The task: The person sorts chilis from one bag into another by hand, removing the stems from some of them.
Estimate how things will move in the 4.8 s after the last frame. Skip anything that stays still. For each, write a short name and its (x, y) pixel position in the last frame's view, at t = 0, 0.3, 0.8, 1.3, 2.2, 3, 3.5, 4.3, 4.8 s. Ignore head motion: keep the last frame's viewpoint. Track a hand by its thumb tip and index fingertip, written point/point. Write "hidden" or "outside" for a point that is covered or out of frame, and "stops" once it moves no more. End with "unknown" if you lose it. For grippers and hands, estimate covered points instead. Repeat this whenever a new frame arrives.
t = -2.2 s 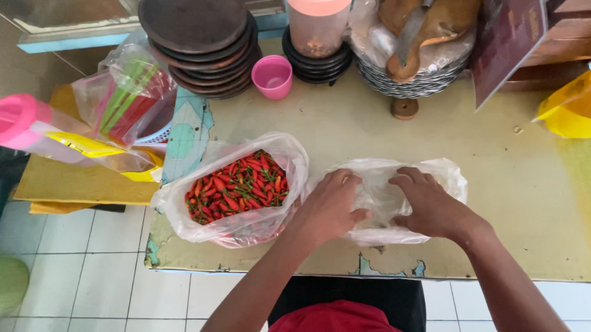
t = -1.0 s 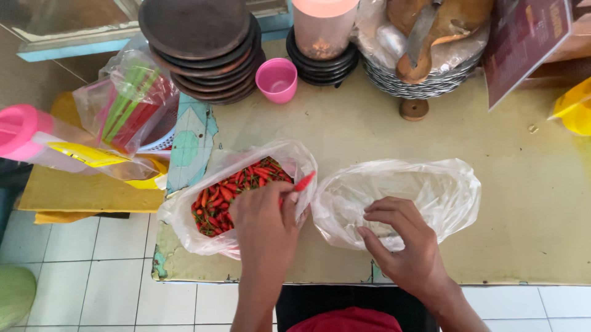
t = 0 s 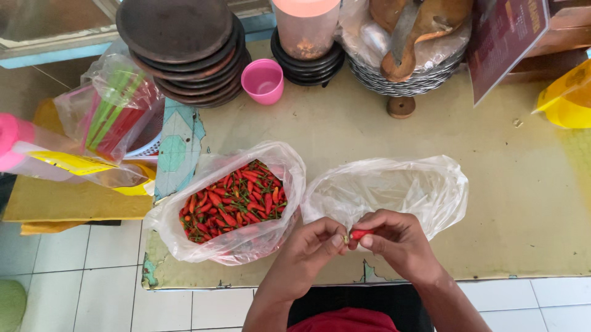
red chili: (359, 235) (372, 207) (362, 203) stops
orange-red chili: hidden hidden hidden hidden (359, 226) (369, 223) (364, 225) (364, 216) (365, 191)
left hand: (341, 238)/(344, 242) (304, 224)/(304, 224) (266, 198)/(261, 191) (285, 200)/(276, 195) (353, 229)/(346, 219) (356, 226)/(351, 219) (354, 228)/(350, 220) (334, 226)/(343, 225) (243, 206)/(240, 194)
right hand: (363, 239)/(357, 230) (374, 212)/(372, 203) (370, 208)/(376, 183) (360, 225)/(362, 202) (356, 235)/(356, 220) (365, 233)/(367, 219) (363, 233)/(365, 216) (366, 224)/(360, 218) (362, 211)/(372, 180)

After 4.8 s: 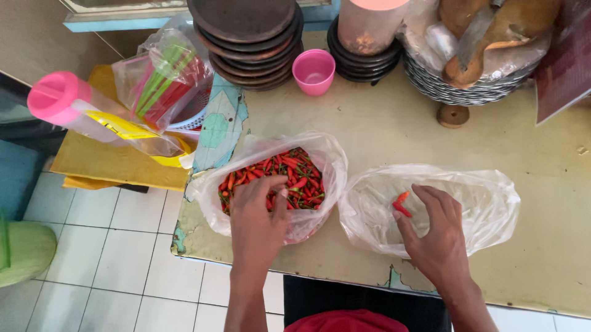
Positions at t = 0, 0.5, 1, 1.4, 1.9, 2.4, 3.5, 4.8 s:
long red chili: hidden hidden hidden (385, 227) (391, 235) (388, 245) (400, 211) (407, 210)
left hand: (284, 192)/(283, 180) (292, 171)/(295, 161) (311, 182)/(307, 173) (372, 234)/(370, 224) (376, 235)/(375, 227) (374, 245)/(370, 239) (291, 188)/(286, 177) (308, 193)/(310, 184)
right hand: (399, 216)/(414, 187) (392, 218)/(406, 194) (384, 229)/(391, 211) (381, 242)/(390, 214) (390, 244)/(390, 227) (382, 253)/(384, 238) (401, 221)/(406, 208) (345, 223)/(344, 201)

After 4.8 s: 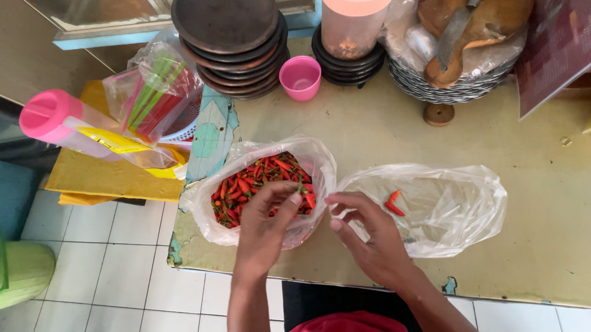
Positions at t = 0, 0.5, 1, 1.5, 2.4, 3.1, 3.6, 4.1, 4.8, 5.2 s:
small curved red chili: (310, 199) (341, 197) (318, 187) (347, 203) (392, 200) (371, 183) stops
plump red chili: hidden hidden hidden hidden (341, 223) (361, 219) (374, 216) (382, 214) (383, 219) (386, 225)
left hand: (296, 198)/(297, 188) (334, 202)/(333, 193) (272, 192)/(268, 185) (344, 207)/(335, 200) (369, 215)/(364, 218) (386, 233)/(378, 228) (381, 223)/(375, 217) (363, 211)/(369, 207) (387, 222)/(378, 213) (387, 227)/(379, 218)
right hand: (334, 225)/(332, 203) (339, 205)/(336, 192) (320, 195)/(319, 184) (354, 211)/(346, 201) (397, 211)/(400, 194) (383, 231)/(384, 225) (403, 207)/(402, 208) (409, 203)/(407, 204) (395, 231)/(396, 215) (394, 233)/(394, 224)

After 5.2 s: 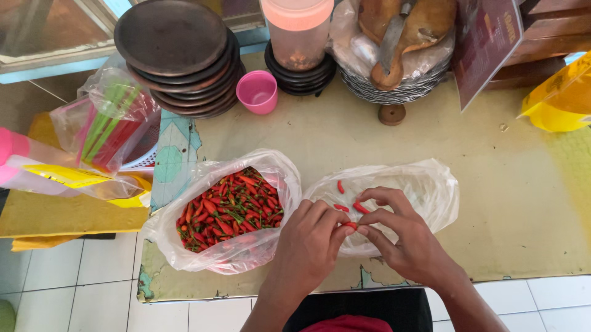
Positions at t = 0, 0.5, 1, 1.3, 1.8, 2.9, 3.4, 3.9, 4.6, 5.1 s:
plump red chili: (350, 226) (357, 224) (359, 206) (364, 210) (372, 218) stops
short red chili: hidden hidden hidden hidden hidden (254, 202) (294, 211) (330, 214) (364, 207) (377, 190)
slender red chili: hidden hidden hidden hidden hidden (258, 213) (292, 221) (325, 222) (324, 229) (322, 230)
left hand: (352, 228)/(343, 220) (359, 233)/(355, 229) (345, 216)/(341, 200) (293, 213)/(284, 214) (240, 214)/(234, 199) (248, 211)/(243, 202) (286, 217)/(281, 211) (321, 218)/(317, 212) (315, 224)/(316, 221) (309, 222)/(306, 216)
right hand: (361, 233)/(360, 223) (379, 210)/(371, 213) (370, 216)/(366, 217) (318, 221)/(316, 213) (273, 202)/(260, 191) (272, 218)/(267, 196) (304, 219)/(299, 210) (332, 221)/(332, 211) (367, 215)/(366, 205) (320, 238)/(320, 224)

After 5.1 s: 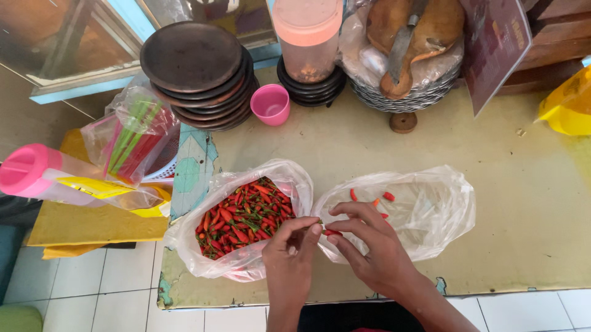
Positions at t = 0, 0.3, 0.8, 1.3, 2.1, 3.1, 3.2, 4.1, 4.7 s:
slender red chili: (331, 233) (334, 232) (365, 213) (373, 213) (371, 212) hidden hidden hidden hidden
small red chili: hidden hidden hidden hidden hidden (349, 236) (349, 236) (359, 226) (359, 230)
left hand: (319, 226)/(316, 220) (324, 229)/(321, 221) (264, 221)/(264, 213) (269, 209)/(267, 194) (265, 201)/(258, 202) (339, 232)/(334, 231) (340, 232)/(337, 231) (349, 225)/(344, 222) (352, 230)/(342, 228)
right hand: (330, 241)/(329, 227) (334, 240)/(334, 231) (359, 219)/(359, 209) (360, 220)/(364, 197) (365, 221)/(364, 208) (351, 242)/(352, 230) (350, 244)/(352, 231) (363, 235)/(359, 218) (357, 236)/(358, 227)

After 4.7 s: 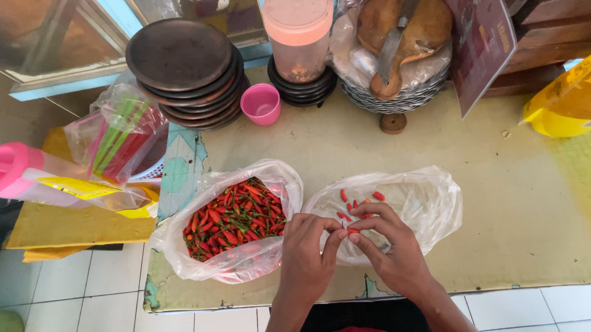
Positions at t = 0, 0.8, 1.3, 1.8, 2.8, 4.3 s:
small red chili: (353, 231) (368, 213) (368, 214) (354, 207) hidden hidden
thin orange-red chili: hidden hidden hidden hidden (356, 243) (361, 222)
left hand: (346, 232)/(336, 230) (253, 228)/(248, 228) (249, 199)/(257, 185) (254, 214)/(253, 202) (344, 248)/(341, 240) (267, 208)/(263, 199)
right hand: (351, 238)/(352, 229) (367, 221)/(367, 200) (365, 220)/(367, 202) (354, 231)/(355, 215) (360, 252)/(359, 235) (363, 231)/(368, 208)

